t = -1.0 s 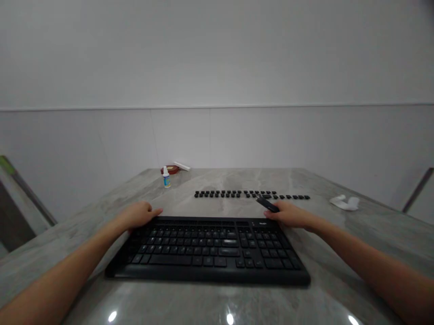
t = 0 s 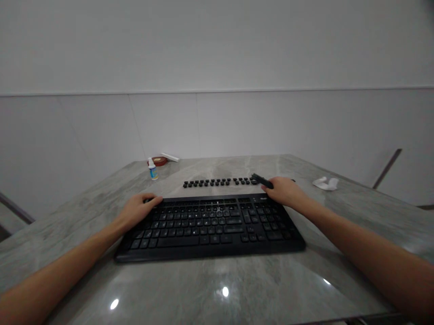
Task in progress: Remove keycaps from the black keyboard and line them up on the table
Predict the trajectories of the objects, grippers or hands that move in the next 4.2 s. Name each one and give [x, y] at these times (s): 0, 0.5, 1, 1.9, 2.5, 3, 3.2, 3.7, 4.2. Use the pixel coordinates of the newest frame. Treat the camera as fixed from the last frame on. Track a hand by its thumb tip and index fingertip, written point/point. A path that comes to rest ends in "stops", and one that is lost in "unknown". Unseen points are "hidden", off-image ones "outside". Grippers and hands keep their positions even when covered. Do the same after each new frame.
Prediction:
black keyboard: [210, 226] [208, 214] [208, 214] [231, 234] [234, 241] stops
black pen-shaped keycap puller: [264, 181] [278, 172] [276, 172] [270, 185] [169, 196] [174, 207] [178, 203] [176, 204] [174, 209]
left hand: [164, 198]/[162, 204] [144, 186]/[145, 190] [144, 186]/[146, 189] [175, 214]/[179, 210] [156, 219]/[163, 223] [155, 230]/[156, 231] [158, 222]/[154, 226] [152, 224]/[152, 229] [145, 232]/[141, 238]
right hand: [263, 187]/[268, 191] [274, 173]/[278, 180] [271, 172]/[275, 180] [271, 185]/[276, 188] [152, 190]/[153, 214] [147, 214]/[154, 225] [149, 212]/[156, 224] [150, 212]/[153, 219] [147, 223]/[150, 228]

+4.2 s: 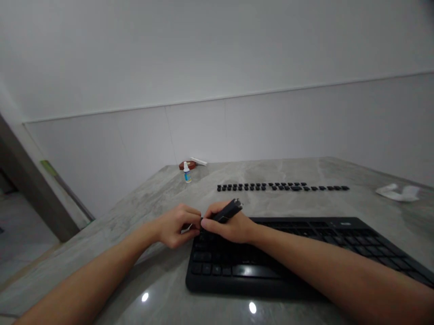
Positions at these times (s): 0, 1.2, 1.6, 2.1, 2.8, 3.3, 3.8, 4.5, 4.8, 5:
black pen-shaped keycap puller: [224, 214] [221, 221] [221, 220] [220, 227] [221, 227] [221, 232] [221, 226] [223, 224] [224, 220] [223, 220]
left hand: [197, 234]/[194, 239] [196, 226]/[192, 231] [198, 240]/[189, 241] [192, 242]/[189, 244] [192, 241]/[189, 242] [190, 240]/[190, 243] [190, 241]/[189, 242] [198, 234]/[195, 238] [201, 233]/[198, 236] [202, 232]/[198, 236]
right hand: [202, 226]/[203, 231] [201, 232]/[205, 237] [200, 233]/[203, 236] [199, 241]/[203, 241] [198, 242]/[201, 241] [201, 244]/[205, 246] [199, 240]/[202, 243] [204, 242]/[200, 243] [204, 235]/[202, 239] [205, 236]/[202, 241]

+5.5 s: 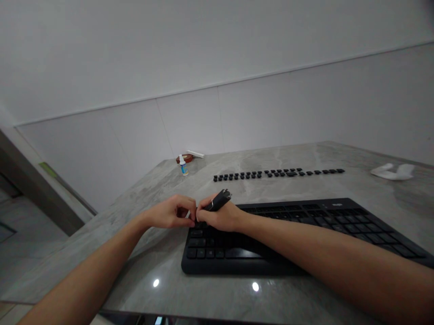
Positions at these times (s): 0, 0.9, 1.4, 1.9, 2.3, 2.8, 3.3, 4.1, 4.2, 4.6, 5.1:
black pen-shaped keycap puller: [216, 203] [216, 201] [213, 200] [214, 201] [214, 198] [215, 200] [216, 202] [220, 198] [224, 199] [263, 237] [259, 241]
left hand: [195, 226]/[192, 226] [196, 227]/[196, 231] [196, 228]/[196, 232] [197, 228]/[199, 232] [198, 226]/[198, 231] [195, 230]/[198, 230] [196, 227]/[200, 226] [195, 224]/[200, 224] unknown
right hand: [199, 216]/[199, 223] [196, 224]/[198, 230] [196, 223]/[199, 229] [197, 220]/[199, 229] [198, 216]/[199, 227] [196, 219]/[198, 225] [195, 213]/[197, 220] [197, 203]/[197, 212] [203, 199]/[202, 207] [240, 223]/[243, 224] [236, 227]/[236, 228]

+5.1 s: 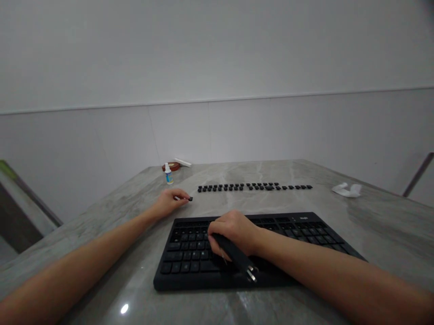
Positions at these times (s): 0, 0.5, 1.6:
small black keycap: [190, 199] [200, 194] [202, 196]
left hand: [189, 201]/[190, 200] [197, 197]/[201, 197] [201, 199]/[203, 197]

